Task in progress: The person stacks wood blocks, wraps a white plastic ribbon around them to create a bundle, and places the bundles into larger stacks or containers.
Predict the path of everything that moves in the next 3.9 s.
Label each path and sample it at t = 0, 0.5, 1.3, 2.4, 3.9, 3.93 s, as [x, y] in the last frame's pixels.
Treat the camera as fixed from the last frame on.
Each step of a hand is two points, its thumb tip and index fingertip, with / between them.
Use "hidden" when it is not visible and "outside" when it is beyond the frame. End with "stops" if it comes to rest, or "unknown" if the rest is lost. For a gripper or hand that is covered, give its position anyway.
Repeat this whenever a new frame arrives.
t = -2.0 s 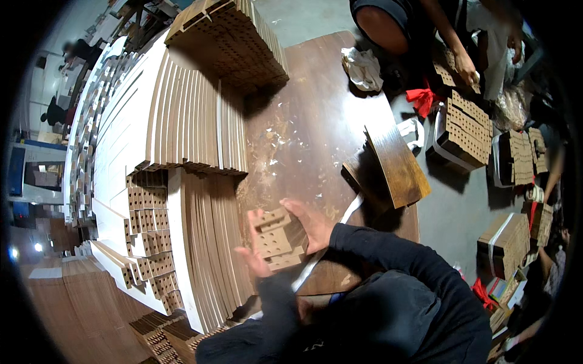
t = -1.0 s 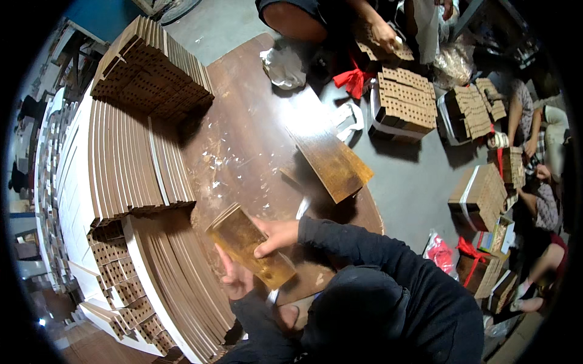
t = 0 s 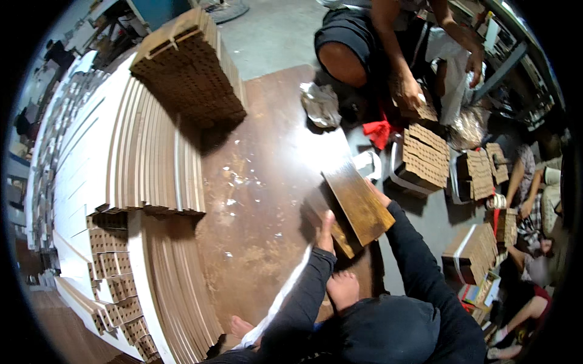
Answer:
small stack of drilled wood blocks: [335, 221] [318, 216] stops
tall stack of drilled wood blocks: [189, 73] [189, 73] [203, 76] [214, 79] [215, 93] [218, 92]
left hand: [325, 215]/[331, 211] [235, 163]/[226, 163] [225, 127]/[208, 129] [219, 119]/[202, 117] [227, 175]/[220, 168] [226, 175]/[218, 168]
right hand: [363, 184]/[349, 183] [365, 178]/[344, 185] [242, 128]/[259, 106] [245, 120]/[258, 103] [280, 154]/[277, 146] [281, 149]/[276, 142]

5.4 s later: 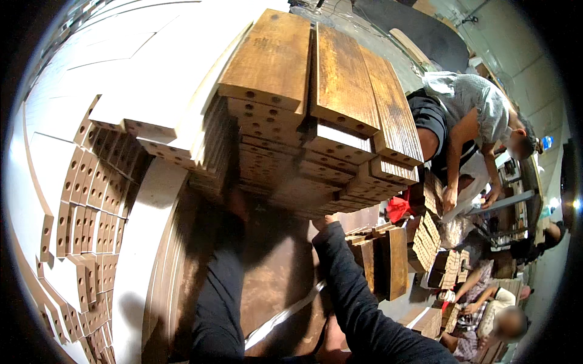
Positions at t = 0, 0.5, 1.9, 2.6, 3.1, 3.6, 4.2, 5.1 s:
tall stack of drilled wood blocks: [312, 127] [260, 118] [266, 131] stops
small stack of drilled wood blocks: hidden hidden [292, 296] [261, 307] [271, 318] [275, 326] [262, 316] [307, 292]
left hand: [241, 183]/[236, 172] [261, 213]/[248, 195] [306, 294]/[286, 262] [272, 324]/[251, 296] [263, 334]/[261, 315] [275, 344]/[265, 325] [260, 333]/[256, 323] [309, 304]/[299, 293]
right hand: [327, 194]/[316, 190] [329, 180]/[317, 173] [287, 309]/[292, 270] [278, 316]/[276, 290] [277, 304]/[261, 310] [288, 329]/[291, 307] [314, 314]/[311, 290] [395, 255]/[409, 227]

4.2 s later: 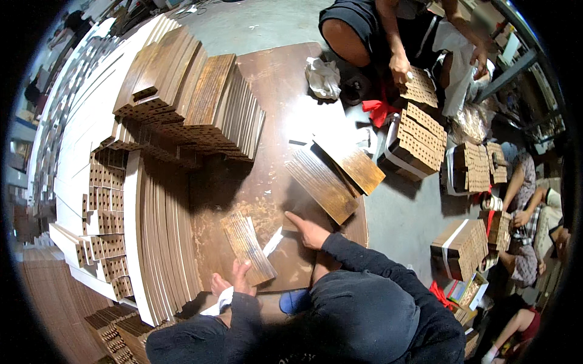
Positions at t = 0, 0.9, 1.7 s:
small stack of drilled wood blocks: [248, 248] [288, 218] [293, 198]
left hand: [246, 263]/[246, 256] [289, 229]/[285, 222] [301, 199]/[276, 185]
right hand: [299, 239]/[287, 214] [340, 152]/[354, 119] [352, 153]/[352, 154]

